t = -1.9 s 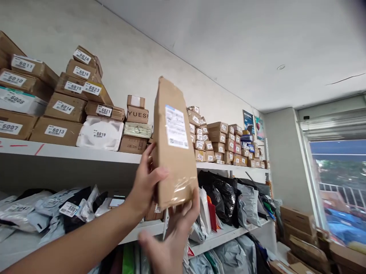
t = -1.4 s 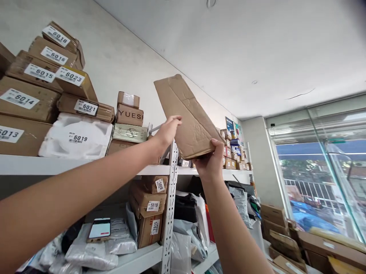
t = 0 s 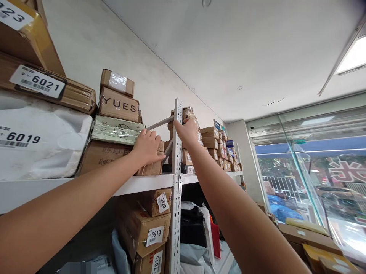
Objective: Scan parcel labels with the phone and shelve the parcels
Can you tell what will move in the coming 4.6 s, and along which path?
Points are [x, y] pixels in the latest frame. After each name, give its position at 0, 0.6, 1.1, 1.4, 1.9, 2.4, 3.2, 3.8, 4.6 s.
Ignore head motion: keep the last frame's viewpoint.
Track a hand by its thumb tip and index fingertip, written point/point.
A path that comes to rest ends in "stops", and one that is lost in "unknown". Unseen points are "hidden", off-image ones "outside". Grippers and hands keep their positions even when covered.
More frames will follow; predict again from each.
flat brown cardboard parcel: hidden [149, 123] [148, 123] [150, 119] hidden hidden [160, 133] [161, 133] [173, 147]
right hand: [176, 123]/[182, 121] [169, 138]/[171, 136] [152, 127]/[154, 123] [149, 122]/[151, 112] unknown

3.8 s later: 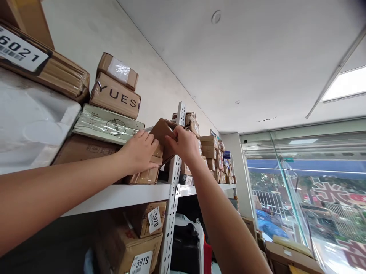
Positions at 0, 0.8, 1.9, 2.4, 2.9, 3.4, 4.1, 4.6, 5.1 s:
flat brown cardboard parcel: [162, 135] [175, 154] [184, 109] [169, 136] [181, 148] [172, 130] [172, 129] [150, 116] [150, 116]
left hand: [158, 164]/[153, 144] [158, 165]/[151, 146] [157, 164]/[152, 146] [169, 160]/[157, 121] [173, 156]/[167, 126] [160, 163]/[154, 140] [153, 163]/[152, 141] stops
right hand: [168, 137]/[174, 138] [183, 165]/[195, 142] [214, 100]/[213, 108] [196, 145]/[192, 146] [201, 132]/[198, 130] [186, 130]/[199, 125] [182, 113]/[184, 125] [170, 112]/[180, 126] [159, 133]/[164, 139]

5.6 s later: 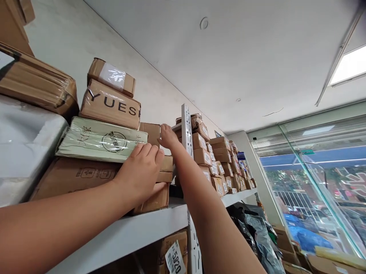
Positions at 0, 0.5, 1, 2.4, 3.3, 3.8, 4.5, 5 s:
flat brown cardboard parcel: [151, 133] [150, 133] [152, 130] [168, 147] [170, 152] stops
right hand: [157, 139]/[157, 130] [152, 134]/[156, 125] [148, 128]/[155, 120] [174, 151]/[175, 159] unknown

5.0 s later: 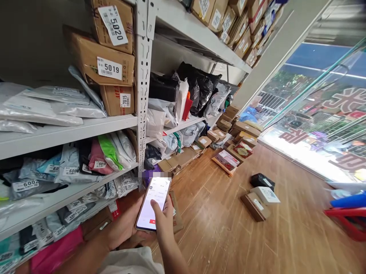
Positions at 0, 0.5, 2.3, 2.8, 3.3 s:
smartphone: [153, 203] [150, 202] hidden [2, 147] outside
left hand: [144, 196]/[157, 195] [141, 195]/[152, 191] outside outside outside

